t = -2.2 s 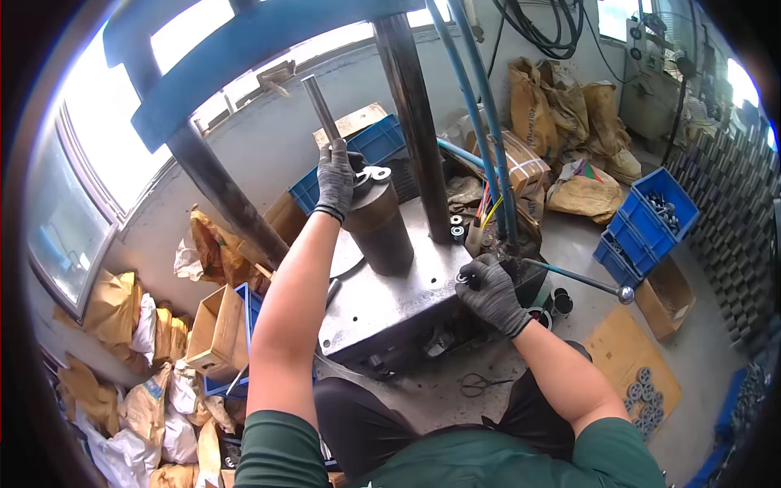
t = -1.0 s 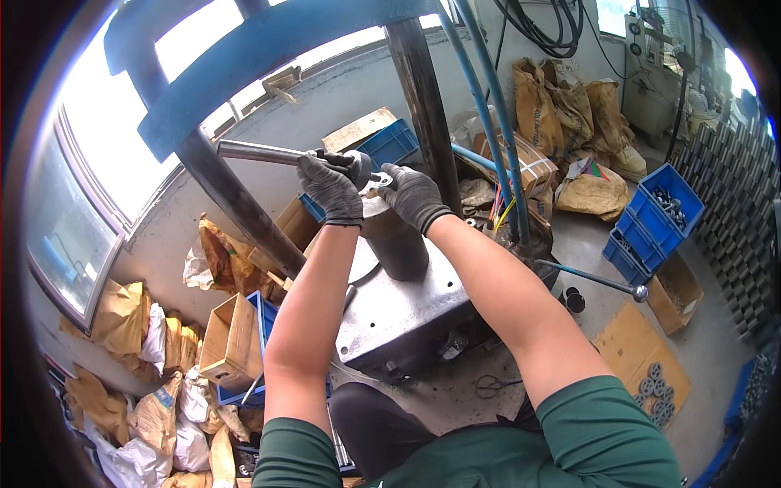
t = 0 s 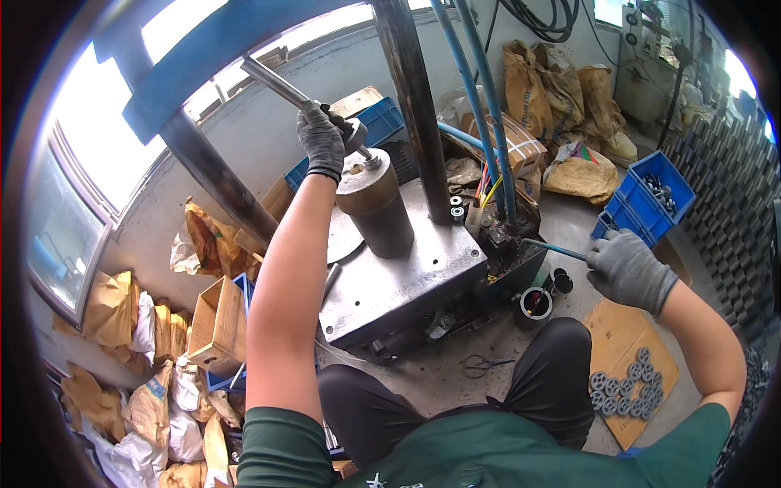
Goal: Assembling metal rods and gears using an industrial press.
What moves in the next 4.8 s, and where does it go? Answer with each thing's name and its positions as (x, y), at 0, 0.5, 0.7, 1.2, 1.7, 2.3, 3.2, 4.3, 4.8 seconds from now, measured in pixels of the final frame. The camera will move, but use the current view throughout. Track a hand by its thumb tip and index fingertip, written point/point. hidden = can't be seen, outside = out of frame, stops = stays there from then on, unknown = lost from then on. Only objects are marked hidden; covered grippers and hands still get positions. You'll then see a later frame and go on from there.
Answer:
steel shaft fitted with a gear: (340, 128) (342, 130) (346, 127) (351, 120) (354, 121) stops
long steel press sleeve: (277, 84) (273, 83) (281, 72) (317, 53) (321, 51) (319, 51) (326, 57) stops
blue press lever with ball knob: (571, 254) (558, 205) (553, 194) (565, 214) (554, 250) (566, 271) (566, 269) (562, 251) (569, 272)
left hand: (307, 97)/(324, 109) (309, 102)/(322, 110) (313, 94)/(327, 105) (328, 75)/(344, 94) (336, 76)/(349, 94) stops
right hand: (597, 277)/(601, 267) (555, 145)/(559, 126) (544, 118)/(547, 98) (576, 168)/(575, 161) (588, 278)/(570, 265) (597, 326)/(595, 322) (603, 319)/(592, 311) (597, 273)/(583, 259) (598, 326)/(594, 323)

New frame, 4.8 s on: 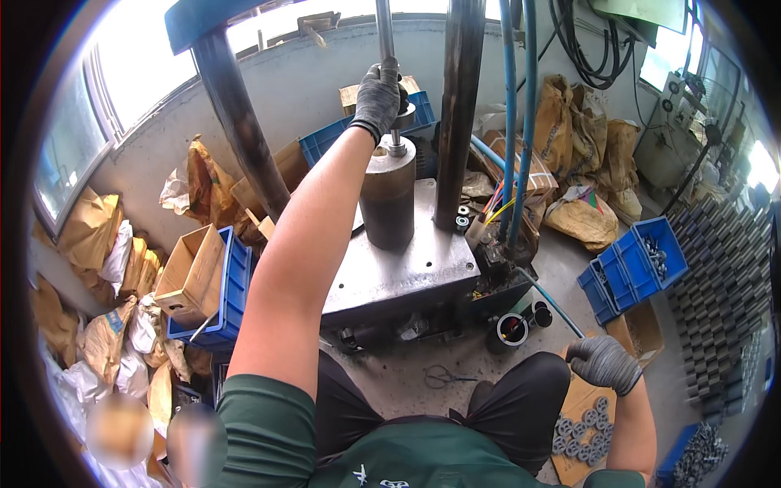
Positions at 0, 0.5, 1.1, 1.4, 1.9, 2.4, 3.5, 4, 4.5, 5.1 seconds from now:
steel shaft fitted with a gear: (394, 107) (393, 104) (392, 106) (391, 106) (391, 110) (400, 201) (419, 350) (454, 352) (642, 424) hidden
long steel press sleeve: (386, 30) (385, 37) (384, 39) (382, 39) (378, 36) (284, 150) (372, 260) stops
small ball bearing: hidden hidden hidden hidden hidden hidden (410, 322) (451, 327) (644, 421) hidden
blue press lever with ball knob: (556, 307) (554, 300) (554, 300) (553, 297) (570, 237) (572, 246) (574, 294) stops
left hand: (391, 54)/(399, 74) (392, 57)/(398, 77) (391, 58)/(397, 77) (388, 58)/(396, 78) (388, 61)/(394, 79) (333, 173)/(376, 171) (411, 306)/(426, 327) (447, 345)/(449, 323) (455, 335)/(459, 332) (450, 367)/(451, 365)
right hand: (574, 365)/(570, 361) (581, 349)/(576, 341) (581, 353)/(574, 344) (580, 345)/(574, 337) (596, 171)/(596, 171) (603, 190)/(602, 175) (451, 342)/(421, 356) (481, 359)/(466, 363) (633, 445)/(632, 434) unknown

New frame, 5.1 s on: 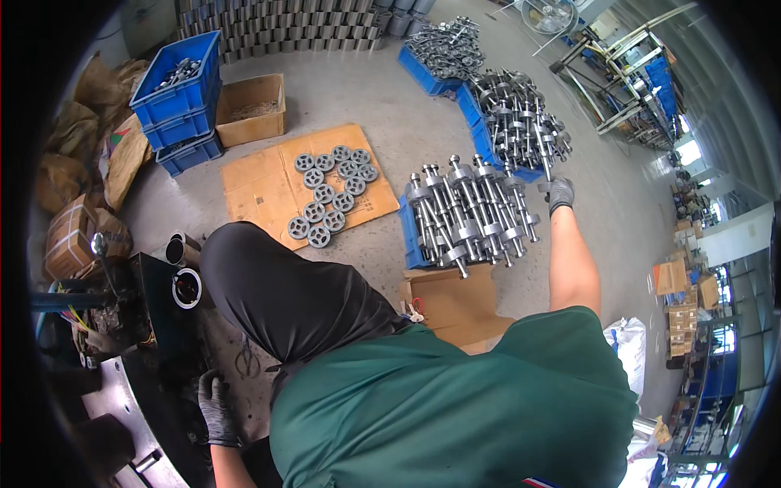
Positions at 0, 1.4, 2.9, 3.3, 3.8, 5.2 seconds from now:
steel shaft fitted with a gear: (548, 173) (512, 201) hidden hidden hidden hidden
left hand: (218, 380)/(219, 374) (227, 409)/(225, 404) outside outside outside outside
right hand: (550, 176)/(549, 179) (502, 168)/(507, 178) (182, 242)/(178, 236) (192, 325)/(189, 332) (175, 322)/(175, 326) (166, 359)/(163, 362)

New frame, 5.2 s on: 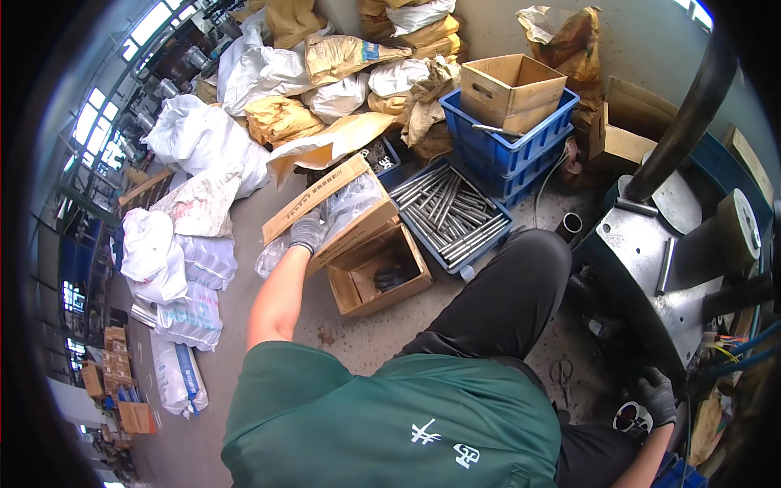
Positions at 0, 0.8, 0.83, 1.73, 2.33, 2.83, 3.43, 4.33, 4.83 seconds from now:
cardboard box with plastic liner: (332, 217) (361, 211) stops
translucent plastic tube: hidden (673, 340) (672, 342) (676, 335) (708, 327) (685, 319) (678, 327) hidden hidden
stack of small bearings: hidden hidden hidden (676, 334) (701, 324) stops
tan and white woven sack: (330, 143) (330, 143) (330, 143) (330, 143) (330, 143) (330, 143) (330, 143) (333, 140) (334, 110)
left hand: (330, 225)/(318, 219) (696, 331)/(687, 327) (695, 330)/(684, 331) (691, 278)/(684, 293) (676, 292)/(674, 312) (678, 277)/(679, 301) (682, 321)/(684, 313) (316, 145)/(304, 161) (339, 96)/(331, 82)
right hand: (641, 382)/(644, 371) (657, 342)/(663, 326) (653, 349)/(656, 332) (695, 337)/(685, 329) (701, 323)/(719, 315) (700, 327)/(711, 320) (689, 337)/(689, 327) (638, 391)/(639, 384) (644, 400)/(646, 394)

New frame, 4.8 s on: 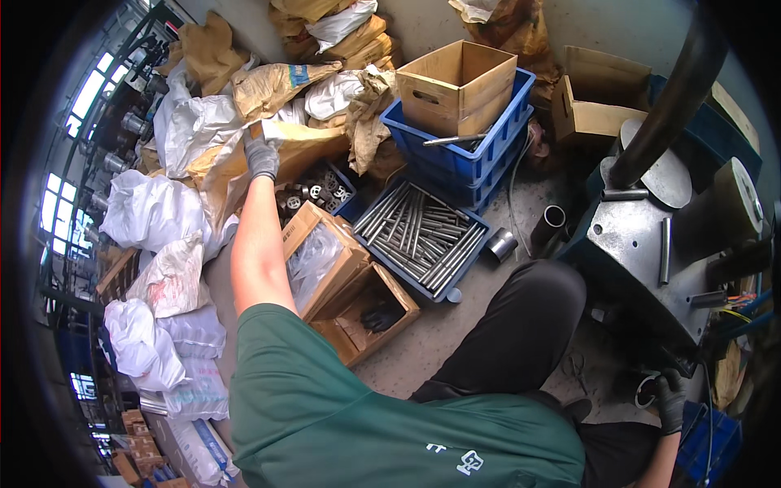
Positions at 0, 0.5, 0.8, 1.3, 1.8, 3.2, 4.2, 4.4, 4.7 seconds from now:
tan and white woven sack: (262, 159) (263, 145) (272, 171) (299, 179) (299, 179) (299, 179) (299, 179) hidden hidden
stepped steel rod: hidden hidden hidden hidden hidden (677, 301) (692, 324) (688, 329) (679, 387)
small ball bearing: hidden hidden hidden hidden hidden (722, 301) (692, 319) (685, 322) hidden
left hand: (265, 139)/(252, 126) (289, 105)/(284, 102) (311, 131)/(303, 131) (415, 231)/(407, 218) (435, 260)/(424, 248) (668, 310)/(664, 312) (669, 332)/(664, 330) (667, 336)/(665, 331) (651, 346)/(660, 338)
right hand: (659, 376)/(660, 369) (648, 379)/(647, 373) (644, 381)/(645, 372) (654, 376)/(654, 368) (652, 379)/(655, 368) (718, 309)/(723, 301) (705, 323)/(699, 308) (698, 324)/(688, 312) (688, 383)/(682, 376)

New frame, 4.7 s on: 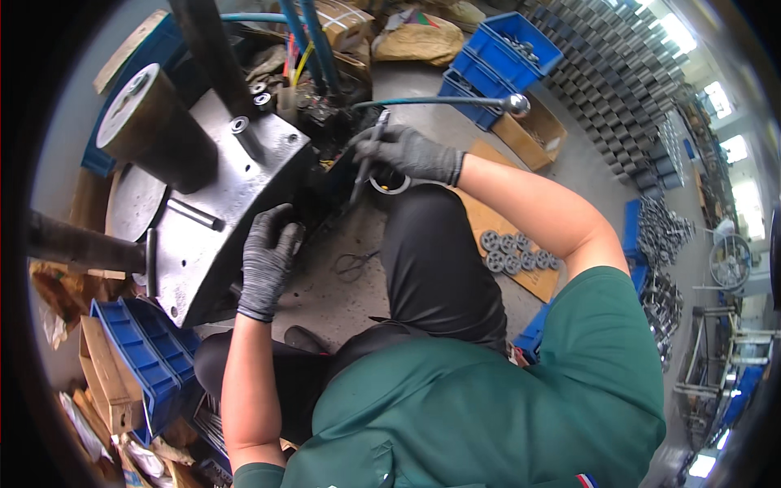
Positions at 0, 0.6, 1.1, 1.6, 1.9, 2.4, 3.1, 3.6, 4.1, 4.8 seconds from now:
blue press lever with ball knob: (433, 101) (433, 101) (433, 101) (433, 101) (433, 101) (433, 101) (433, 101) (433, 101) (433, 101) (406, 101)
stepped steel rod: (369, 159) (529, 263) (514, 262) (512, 267) (500, 266) (539, 245) (475, 250) (479, 224) (423, 149) (271, 237)
small ball bearing: hidden hidden hidden hidden hidden (545, 241) (463, 246) (475, 216) (421, 216) (250, 227)
grey metal gear with holes: hidden (494, 263) (494, 263) (501, 264) (489, 265) (512, 264) (501, 256) (492, 248) (448, 173) (330, 276)
left hand: (293, 227)/(288, 209) (310, 261)/(309, 246) (312, 272)/(313, 260) (310, 277)/(310, 266) (302, 285)/(298, 276) (319, 275)/(316, 264) (310, 280)/(308, 266) (318, 276)/(315, 264) (341, 248)/(333, 229) (324, 247)/(322, 247)
right hand: (362, 147)/(357, 152) (544, 253)/(540, 256) (511, 256)/(512, 252) (495, 257)/(514, 257) (496, 258)/(516, 269) (515, 247)/(510, 256) (491, 251)/(491, 245) (491, 248)/(490, 252) (426, 181)/(429, 176) (442, 88)/(441, 78)

